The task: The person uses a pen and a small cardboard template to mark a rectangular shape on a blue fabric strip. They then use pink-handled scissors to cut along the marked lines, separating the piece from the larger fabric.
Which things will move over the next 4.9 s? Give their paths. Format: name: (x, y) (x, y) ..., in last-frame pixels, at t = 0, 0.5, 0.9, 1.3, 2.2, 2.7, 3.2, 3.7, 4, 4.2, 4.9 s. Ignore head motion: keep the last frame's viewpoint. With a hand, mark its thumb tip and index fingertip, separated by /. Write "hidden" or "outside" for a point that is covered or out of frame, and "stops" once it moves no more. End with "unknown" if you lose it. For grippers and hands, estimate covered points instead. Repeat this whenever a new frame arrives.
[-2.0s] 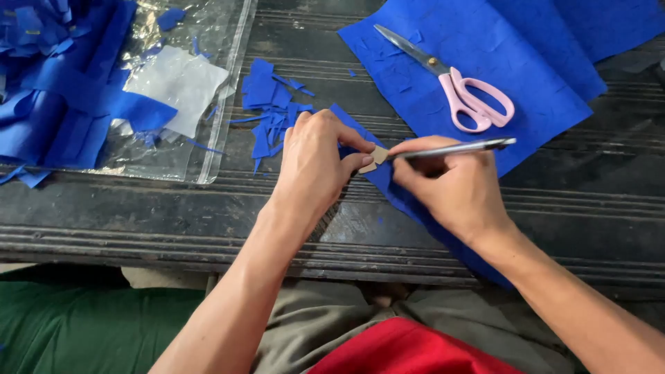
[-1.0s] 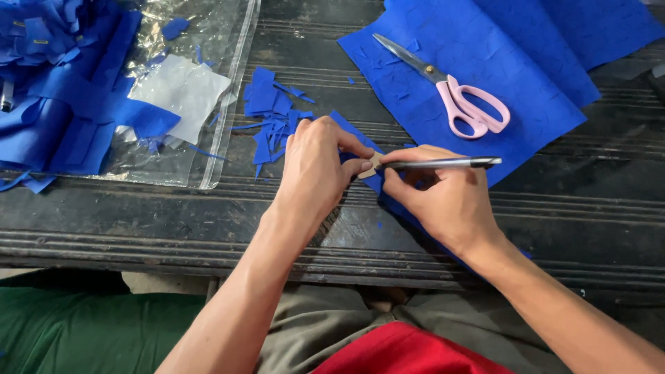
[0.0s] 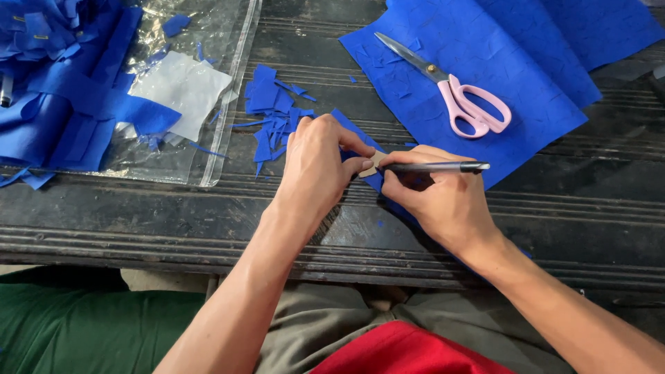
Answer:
silver and black pen: (434, 167) (446, 160) (419, 180) (429, 172) (441, 170) (462, 130) (397, 102) (399, 98) (398, 102) (402, 95) (423, 106)
left hand: (366, 166)/(370, 156) (366, 166)/(370, 156) (367, 165)/(371, 155) (366, 165)/(370, 153) (367, 166)/(371, 154) (369, 181)/(375, 178) (354, 182)/(365, 170) stops
right hand: (374, 164)/(380, 159) (381, 164)/(384, 158) (358, 177)/(364, 168) (369, 175)/(371, 165) (380, 174)/(379, 165) (396, 148)/(402, 130) (357, 152)/(357, 143) (368, 146)/(363, 135) (361, 152)/(359, 142) (365, 146)/(366, 136) (377, 143)/(376, 132)

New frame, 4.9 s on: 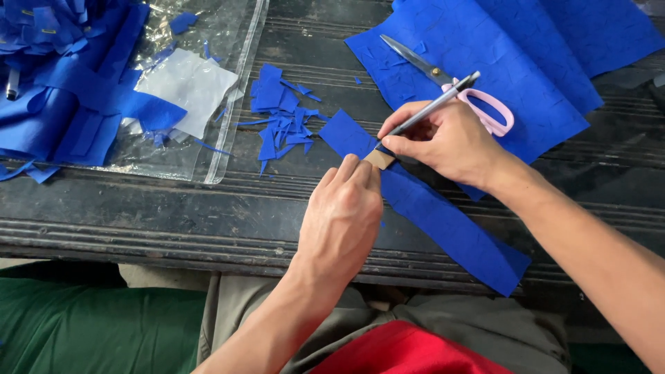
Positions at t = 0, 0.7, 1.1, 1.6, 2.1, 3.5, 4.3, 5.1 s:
silver and black pen: (428, 109) (441, 114) (464, 112) (467, 172) (395, 187) (462, 175) (489, 220) (417, 156)
small cardboard template: (378, 160) (379, 161) (380, 162) (377, 167) hidden (374, 158) (327, 136) (358, 161)
blue fabric strip: (424, 206) (424, 206) (424, 206) (424, 206) (424, 206) (424, 206) (441, 229) (439, 233)
left hand: (359, 185)/(370, 171) (365, 186)/(373, 170) (364, 185)/(369, 186) (373, 173)/(376, 163) (382, 153)/(390, 148) (377, 173)/(374, 151) (340, 151)/(325, 134) (371, 178)/(352, 147)
right hand: (382, 145)/(381, 133) (395, 153)/(398, 141) (407, 142)/(410, 132) (400, 176)/(401, 165) (363, 165)/(364, 165) (418, 157)/(413, 141) (428, 209)/(426, 186) (369, 165)/(362, 134)

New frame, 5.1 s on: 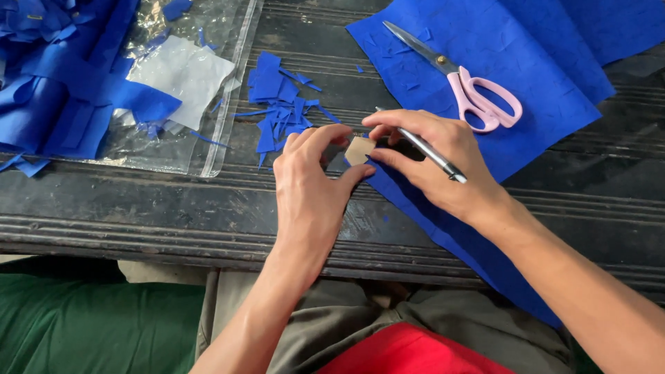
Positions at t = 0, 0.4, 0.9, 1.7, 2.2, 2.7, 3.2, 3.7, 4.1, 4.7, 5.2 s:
silver and black pen: (422, 145) (425, 149) (431, 149) (435, 145) (427, 149) (426, 151) (428, 149) stops
right hand: (371, 155)/(364, 122) (372, 154)/(367, 125) (375, 158)/(374, 126) (374, 152)/(375, 121) (371, 158)/(369, 126) (369, 158)/(368, 128) (371, 157)/(371, 127) (372, 159)/(378, 125) (372, 158)/(375, 126) stops

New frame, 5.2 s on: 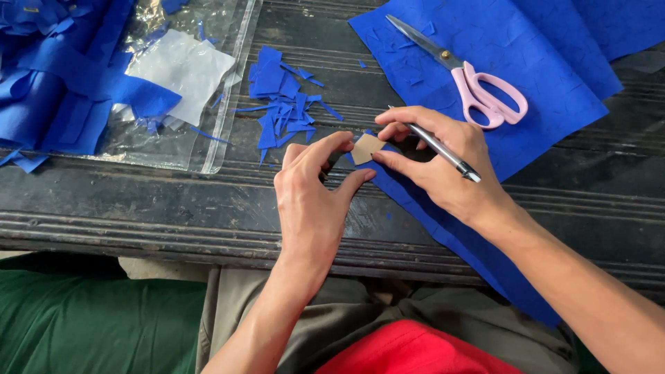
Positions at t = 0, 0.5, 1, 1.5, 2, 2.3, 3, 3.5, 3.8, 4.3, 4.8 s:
silver and black pen: (434, 144) (435, 145) (434, 144) (435, 144) (434, 144) (435, 144) (438, 144) (439, 143) (440, 144) (440, 145) (467, 121)
left hand: (373, 173)/(353, 138) (374, 173)/(353, 138) (373, 173)/(352, 138) (374, 169)/(354, 135) (375, 166)/(356, 134) (376, 166)/(356, 134) (376, 167)/(356, 134) (368, 145)/(371, 142) (347, 145)/(349, 113) (367, 153)/(358, 132) (365, 153)/(363, 141)
right hand: (375, 155)/(375, 122) (374, 154)/(376, 123) (374, 154)/(375, 122) (376, 151)/(379, 119) (379, 147)/(379, 119) (378, 147)/(379, 120) (379, 150)/(382, 116) (379, 148)/(383, 116) (378, 148)/(382, 117) (378, 150)/(382, 115) (408, 115)/(406, 110)

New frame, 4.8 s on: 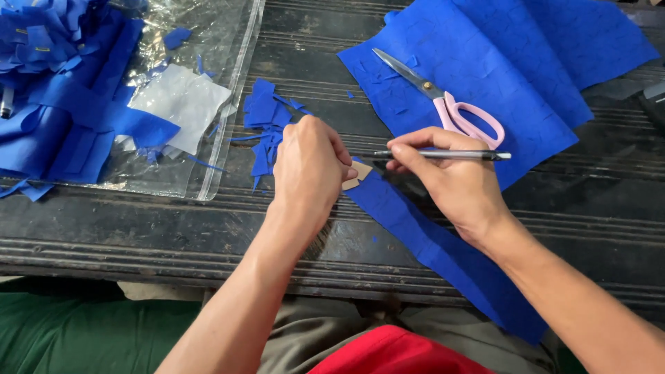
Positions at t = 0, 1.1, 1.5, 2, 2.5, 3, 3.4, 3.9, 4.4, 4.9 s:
silver and black pen: (443, 154) (433, 166) (432, 176) (425, 169) (432, 163) (439, 157) (418, 174) (414, 160) (414, 161) (421, 172)
right hand: (389, 148)/(388, 142) (371, 175)/(382, 165) (372, 173)/(382, 163) (362, 184)/(373, 172) (371, 173)/(381, 162) (377, 165)/(387, 156) (359, 182)/(370, 172) (358, 183)/(369, 173) (358, 183)/(370, 176) (361, 177)/(369, 176)

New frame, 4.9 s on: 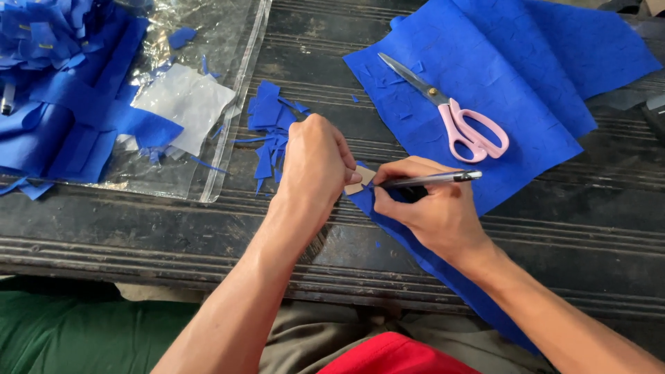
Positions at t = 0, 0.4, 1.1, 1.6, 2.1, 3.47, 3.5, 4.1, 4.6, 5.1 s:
silver and black pen: (426, 180) (421, 182) (405, 194) (403, 195) (421, 188) (410, 149) (410, 149) (412, 150) (426, 150) (426, 152)
left hand: (361, 190)/(357, 172) (360, 192)/(357, 174) (358, 189)/(357, 170) (360, 187)/(356, 168) (361, 194)/(358, 174) (358, 182)/(361, 185) (359, 182)/(362, 184) (357, 179)/(363, 188) (355, 179)/(359, 190) (358, 185)/(357, 200)
right hand: (365, 184)/(373, 183) (360, 184)/(372, 184) (347, 197)/(357, 194) (346, 199)/(355, 195) (362, 190)/(372, 188) (358, 168)/(361, 156) (358, 169)/(360, 157) (357, 172)/(363, 158) (368, 175)/(375, 162) (367, 174)/(375, 162)

